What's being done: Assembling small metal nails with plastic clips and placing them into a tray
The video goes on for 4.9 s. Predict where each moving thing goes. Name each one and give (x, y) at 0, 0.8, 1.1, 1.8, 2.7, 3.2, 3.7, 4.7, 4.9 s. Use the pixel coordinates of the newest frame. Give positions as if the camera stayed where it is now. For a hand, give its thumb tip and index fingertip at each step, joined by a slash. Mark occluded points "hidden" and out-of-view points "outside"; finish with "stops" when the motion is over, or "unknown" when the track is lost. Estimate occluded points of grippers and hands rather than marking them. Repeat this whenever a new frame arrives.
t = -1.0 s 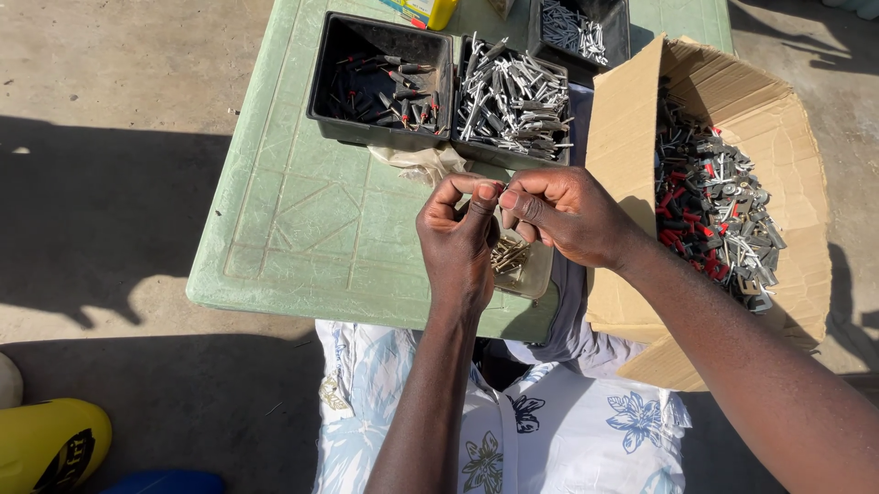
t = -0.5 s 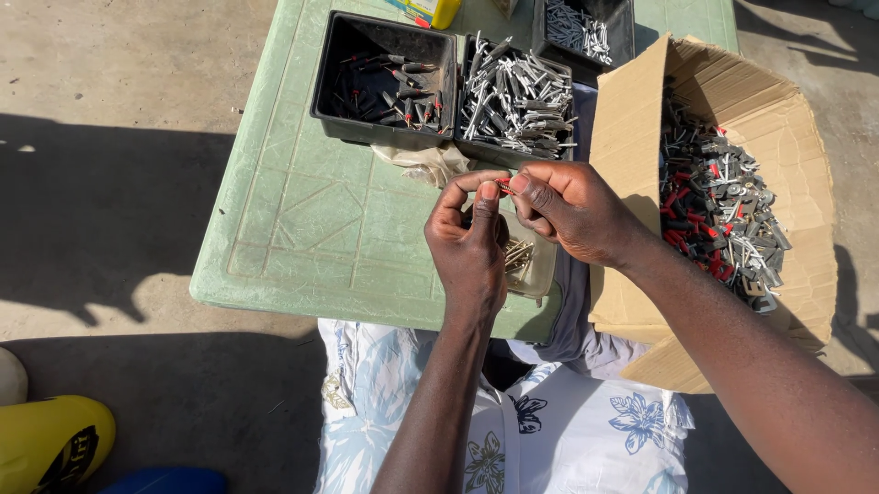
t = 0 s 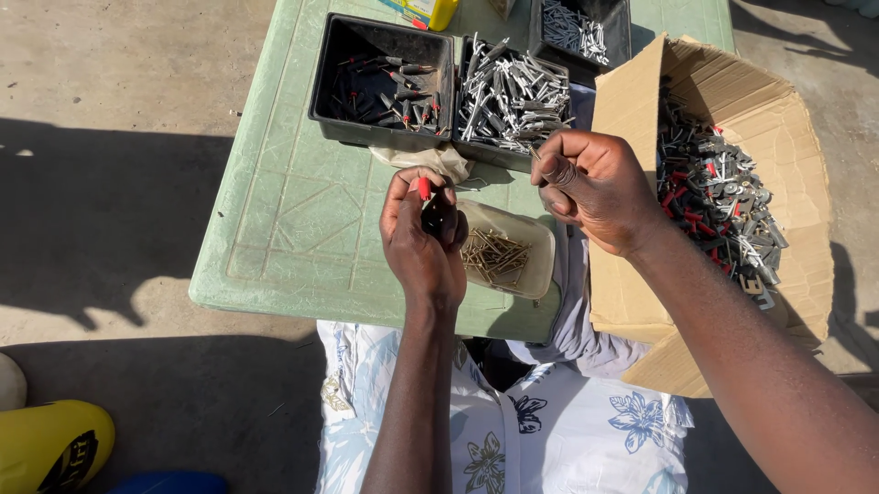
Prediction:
red and black plastic clip: (429, 199) (674, 170) hidden hidden hidden hidden hidden hidden hidden
small brass nail: (536, 155) (590, 358) (686, 228) hidden hidden hidden hidden hidden hidden
bunch of black and red clips with nails: hidden hidden hidden hidden hidden hidden hidden (373, 66) (428, 105)
left hand: (417, 176)/(437, 181) (688, 204)/(706, 118) (629, 180)/(642, 151) (368, 160)/(378, 147) (405, 127)/(416, 87) (411, 122)/(425, 88) (427, 120)/(409, 77) (359, 54)/(358, 42) (413, 89)/(407, 77)
right hand: (536, 153)/(537, 174) (597, 371)/(576, 351) (683, 251)/(663, 235) (540, 142)/(538, 154) (544, 142)/(554, 154) (544, 143)/(555, 157) (545, 146)/(555, 159) (544, 146)/(550, 154) (536, 138)/(547, 142)

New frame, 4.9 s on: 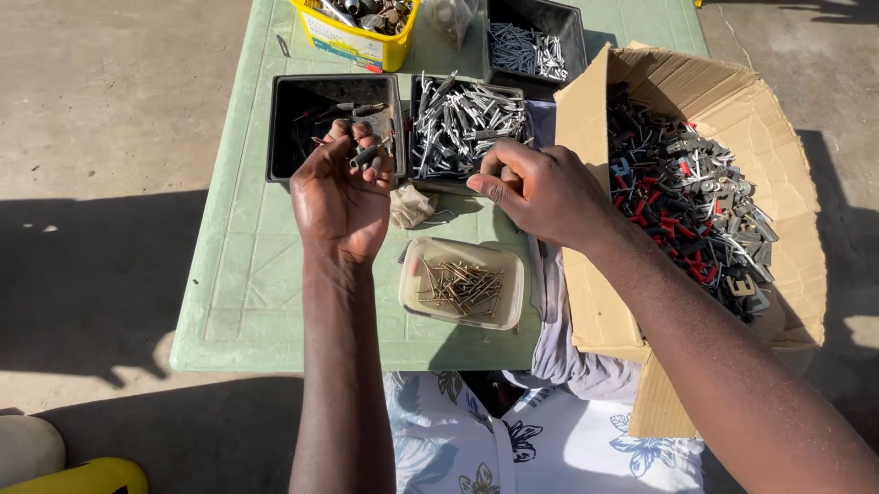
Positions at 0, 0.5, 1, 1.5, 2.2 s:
bunch of black and red clips with nails: (368, 155) (438, 209) (444, 212) (452, 224) (455, 221)
left hand: (350, 143)/(343, 133) (417, 197)/(417, 187) (455, 211)/(445, 205) (446, 214)/(445, 222) (442, 215)/(451, 217)
right hand: (474, 174)/(488, 175) (464, 208)/(459, 204) (474, 220)/(468, 220) (459, 236)/(462, 240) (459, 206)/(473, 229)

